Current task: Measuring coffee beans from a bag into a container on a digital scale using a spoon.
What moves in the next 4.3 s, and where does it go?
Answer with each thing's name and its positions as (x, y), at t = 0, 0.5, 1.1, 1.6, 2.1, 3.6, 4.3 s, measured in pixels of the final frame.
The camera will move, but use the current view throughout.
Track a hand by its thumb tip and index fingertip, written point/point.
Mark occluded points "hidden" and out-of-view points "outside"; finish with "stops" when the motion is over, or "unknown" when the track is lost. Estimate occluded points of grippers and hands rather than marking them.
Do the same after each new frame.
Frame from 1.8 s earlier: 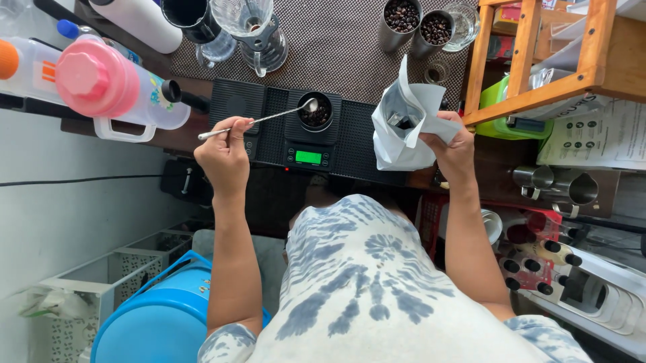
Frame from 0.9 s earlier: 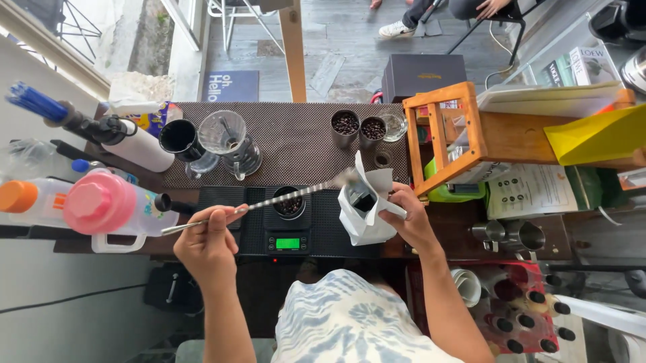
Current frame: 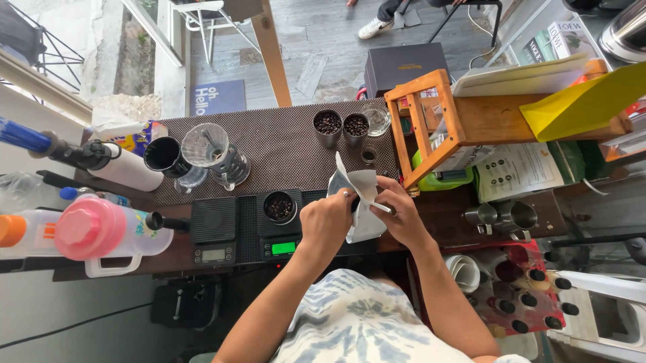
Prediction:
long metal bar spoon: (350, 196) (351, 191) (346, 186) (336, 190) (297, 197) hidden (320, 191)
left hand: (351, 198)/(350, 198) (348, 200)/(349, 196) (349, 191)/(349, 191) (345, 192)/(345, 188) (285, 192)/(291, 190) (353, 206)/(351, 203) (323, 189)/(329, 188)

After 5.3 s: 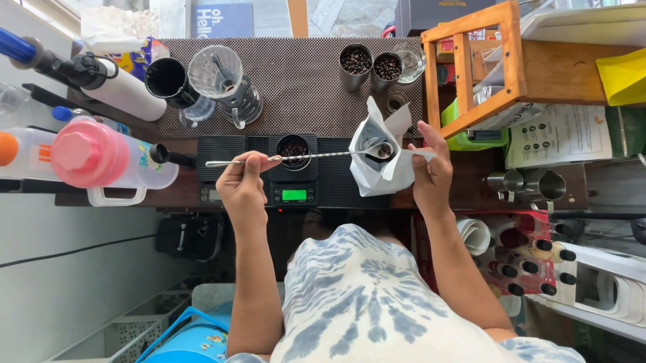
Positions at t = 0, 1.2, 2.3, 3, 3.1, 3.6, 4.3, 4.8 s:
long metal bar spoon: (298, 157) (244, 168) (353, 155) hidden hidden hidden hidden (362, 144)
left hand: (254, 152)/(265, 157) (206, 173)/(216, 168) (357, 152)/(359, 147) (374, 153)/(378, 150) (375, 153)/(375, 151) (370, 157)/(371, 154) (376, 150)/(373, 152) (368, 143)/(371, 140)
right hand: (414, 154)/(408, 151) (411, 157)/(403, 157) (402, 167)/(400, 160) (407, 173)/(402, 162) (409, 173)/(401, 163) (410, 174)/(399, 163) (408, 167)/(402, 160) (411, 159)/(407, 154)

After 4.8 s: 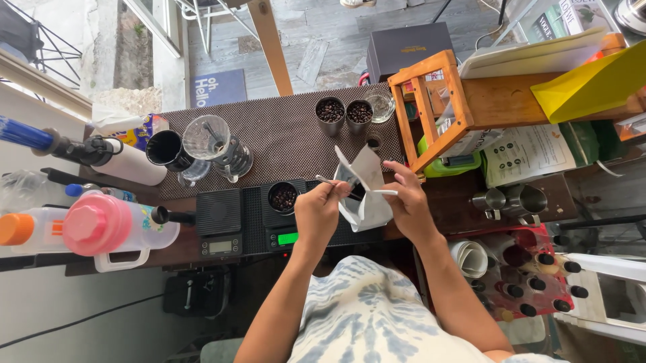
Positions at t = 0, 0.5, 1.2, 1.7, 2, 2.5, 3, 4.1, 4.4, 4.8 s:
long metal bar spoon: (337, 187) (308, 184) (286, 191) (320, 220) (349, 211) (356, 205) (357, 200) hidden hidden hidden
white coffee bean bag: (363, 192) (359, 189) (361, 188) (361, 201) (364, 202) (353, 192) (345, 191) (339, 198) (345, 198) (337, 183)
left hand: (341, 185)/(345, 182) (288, 171)/(297, 174) (242, 187)/(258, 189) (333, 210)/(327, 206) (349, 206)/(346, 199) (352, 205)/(349, 203) (349, 209)/(349, 203) (344, 219)/(327, 187) (343, 219)/(327, 195) (355, 200)/(346, 186)
right hand: (385, 193)/(380, 190) (385, 195)/(379, 192) (395, 198)/(387, 190) (385, 218)/(379, 211) (388, 221)/(381, 214) (388, 216)/(381, 196) (360, 204)/(352, 192) (346, 196)/(346, 192) (355, 203)/(355, 199) (355, 202)/(352, 197)

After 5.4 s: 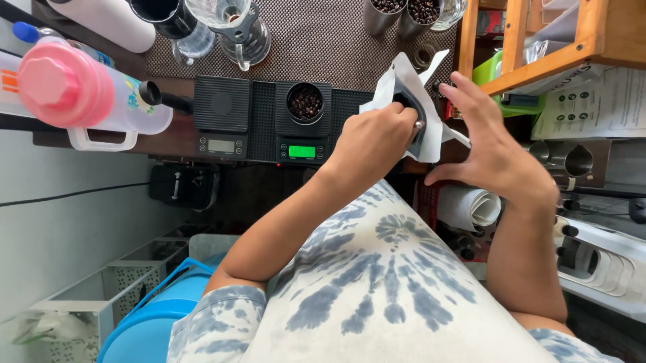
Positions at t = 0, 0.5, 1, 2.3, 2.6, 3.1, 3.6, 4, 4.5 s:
long metal bar spoon: (418, 125) (412, 132) (395, 125) (335, 123) (391, 130) (368, 113) (348, 123) (318, 125) (303, 121)
white coffee bean bag: (412, 109) (401, 114) (393, 119) (388, 123) (403, 120) (393, 127) (388, 118) (389, 120) (394, 117)
left hand: (413, 126)/(401, 128) (396, 137)/(406, 132) (393, 130)/(390, 128) (324, 121)/(326, 116) (389, 127)/(382, 137) (376, 112)/(369, 124) (338, 117)/(340, 117) (286, 118)/(297, 118) (248, 115)/(263, 119)
right hand: (430, 182)/(445, 91) (420, 158)/(426, 128) (408, 134)/(417, 128) (410, 135)/(416, 127) (419, 144)/(414, 125) (404, 145)/(408, 131) (405, 133)/(411, 125) (406, 132)/(410, 124) (410, 130)/(420, 125)

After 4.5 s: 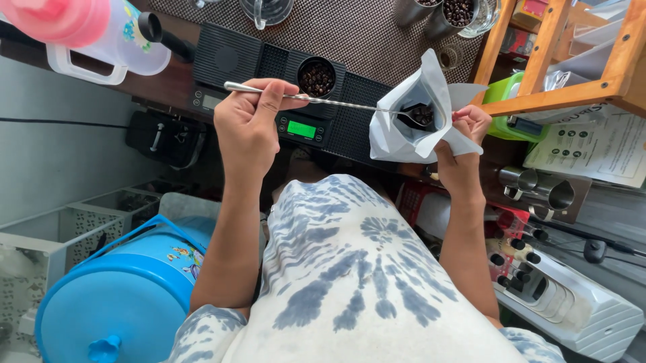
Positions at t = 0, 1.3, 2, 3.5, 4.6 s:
long metal bar spoon: (333, 102) (252, 90) (282, 90) (428, 112) (401, 100)
white coffee bean bag: (418, 117) (429, 118) (431, 121) (440, 130) (431, 129)
left hand: (276, 81)/(290, 89) (187, 87)/(205, 93) (270, 85)/(268, 88) (425, 120)/(424, 118) (407, 95)/(410, 98)
right hand: (432, 134)/(441, 131) (443, 137)/(449, 132) (444, 139)/(448, 138) (440, 152)/(446, 135) (443, 146)/(450, 135)

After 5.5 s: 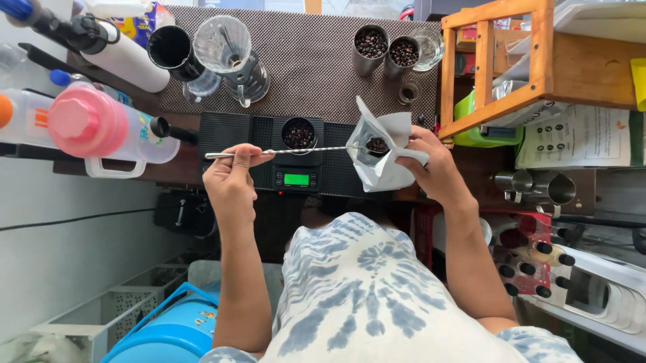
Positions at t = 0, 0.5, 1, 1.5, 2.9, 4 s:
long metal bar spoon: (298, 150) (292, 151) (268, 152) (240, 154) (262, 147) (371, 164)
left hand: (243, 144)/(258, 150) (230, 154)/(245, 160) (191, 171)/(207, 171) (200, 163)/(212, 164) (243, 152)/(245, 151) (366, 168)/(377, 157)
right hand: (396, 161)/(398, 147) (400, 156)/(404, 145) (407, 154)/(407, 147) (409, 154)/(407, 144) (405, 157)/(406, 144) (400, 164)/(403, 150)

